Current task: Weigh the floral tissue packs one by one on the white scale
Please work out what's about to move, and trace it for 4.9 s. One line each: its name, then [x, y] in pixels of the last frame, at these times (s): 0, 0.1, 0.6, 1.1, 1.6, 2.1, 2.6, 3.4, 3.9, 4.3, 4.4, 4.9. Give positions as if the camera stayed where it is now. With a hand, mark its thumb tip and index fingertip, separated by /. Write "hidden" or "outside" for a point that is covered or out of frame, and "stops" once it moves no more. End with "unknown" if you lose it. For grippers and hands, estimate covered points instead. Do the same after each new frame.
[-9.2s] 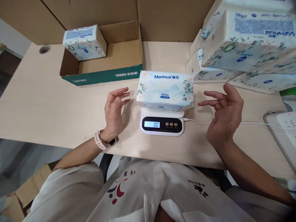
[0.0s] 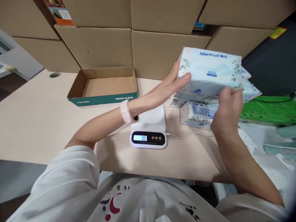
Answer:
floral Manhua tissue pack: [210, 73] [186, 83] [152, 112] [152, 111] [152, 111] [152, 111] [152, 111] [105, 80] [98, 81] [91, 77] stops
left hand: [188, 72]/[196, 63] [166, 97]/[175, 76] [131, 124]/[129, 102] [119, 120]/[125, 102] [125, 123]/[127, 104] [127, 124]/[129, 104] [127, 124]/[128, 104] [106, 86]/[91, 69] [104, 88]/[107, 75] [109, 78]/[103, 66] [125, 72]/[121, 58] unknown
right hand: [221, 88]/[223, 74] [194, 108]/[204, 86] [168, 128]/[175, 108] [178, 130]/[182, 110] [176, 129]/[181, 109] [175, 129]/[179, 110] [173, 131]/[178, 111] [112, 89]/[117, 72] [116, 97]/[117, 99] [117, 102]/[111, 85] [150, 80]/[152, 64] [216, 91]/[220, 84]

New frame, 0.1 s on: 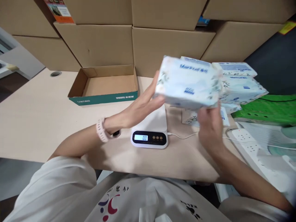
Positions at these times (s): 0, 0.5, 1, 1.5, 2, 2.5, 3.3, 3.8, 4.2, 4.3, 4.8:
floral Manhua tissue pack: [190, 82] [153, 111] [153, 111] [153, 111] [153, 111] [153, 111] [106, 79] [99, 80] [92, 75] stops
left hand: [169, 97]/[178, 75] [132, 124]/[130, 101] [120, 119]/[126, 102] [126, 122]/[128, 103] [128, 124]/[130, 103] [128, 124]/[129, 103] [107, 85]/[91, 67] [105, 87]/[108, 73] [110, 77]/[104, 64] [126, 70]/[122, 56] unknown
right hand: [197, 109]/[208, 86] [169, 128]/[177, 108] [179, 130]/[184, 110] [178, 129]/[183, 109] [177, 129]/[182, 110] [175, 131]/[180, 111] [113, 88]/[118, 70] [117, 96]/[118, 98] [117, 101]/[112, 84] [152, 79]/[154, 62] [220, 90]/[224, 83]

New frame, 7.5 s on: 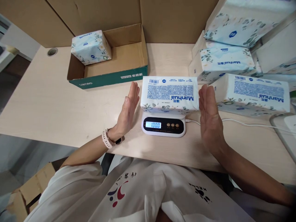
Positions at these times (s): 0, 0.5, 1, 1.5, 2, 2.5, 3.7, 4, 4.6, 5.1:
floral Manhua tissue pack: [252, 96] [252, 96] [252, 96] [252, 96] [252, 96] [252, 96] [261, 87] [182, 88] [171, 91] [171, 91]
floral Manhua tissue pack: [170, 95] [170, 95] [170, 95] [170, 95] [169, 71] [119, 46] [119, 40] stops
left hand: [126, 92]/[138, 78] [127, 92]/[138, 78] [128, 92]/[138, 77] [128, 95]/[137, 77] [150, 103]/[126, 48] [124, 63]/[118, 40] [249, 65]/[244, 62] [145, 79]/[176, 83] [117, 88]/[139, 81] [119, 90]/[142, 84]
right hand: [201, 116]/[211, 88] [204, 117]/[211, 88] [203, 118]/[211, 88] [202, 117]/[212, 89] [178, 103]/[204, 62] [132, 62]/[130, 52] [294, 103]/outside [211, 107]/[211, 73] [222, 108]/[225, 81] [219, 110]/[221, 85]

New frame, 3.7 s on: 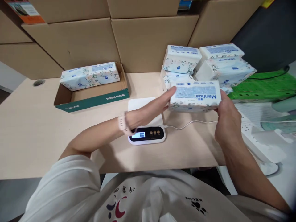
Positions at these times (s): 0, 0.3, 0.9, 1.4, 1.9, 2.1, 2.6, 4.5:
floral Manhua tissue pack: [195, 97] [149, 102] [146, 105] [146, 105] [146, 105] [146, 105] [146, 105] [87, 89]
left hand: [180, 86]/[185, 84] [122, 98]/[146, 99] [104, 107]/[122, 100] [106, 109]/[125, 103] [106, 108]/[125, 103] [106, 108]/[125, 104] [107, 108]/[125, 104] [90, 93]/[82, 83]
right hand: [214, 104]/[212, 88] [170, 112]/[166, 91] [182, 113]/[179, 95] [181, 114]/[176, 98] [182, 114]/[176, 99] [181, 114]/[176, 99] [181, 113]/[174, 100] [102, 95]/[104, 88]

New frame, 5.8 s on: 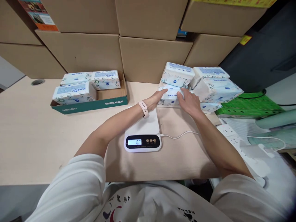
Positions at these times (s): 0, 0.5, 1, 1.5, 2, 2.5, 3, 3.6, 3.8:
floral Manhua tissue pack: [172, 96] [147, 104] [144, 112] stops
left hand: [171, 88]/[169, 94] [136, 97]/[145, 101] [114, 112]/[126, 109] [105, 115]/[122, 109] [109, 117]/[122, 110] [110, 117]/[122, 110] [102, 112]/[117, 110] stops
right hand: [177, 92]/[180, 90] [162, 105]/[159, 98] [168, 116]/[164, 106] [173, 122]/[165, 111] [170, 124]/[163, 112] [172, 123]/[165, 111] [183, 119]/[182, 103] stops

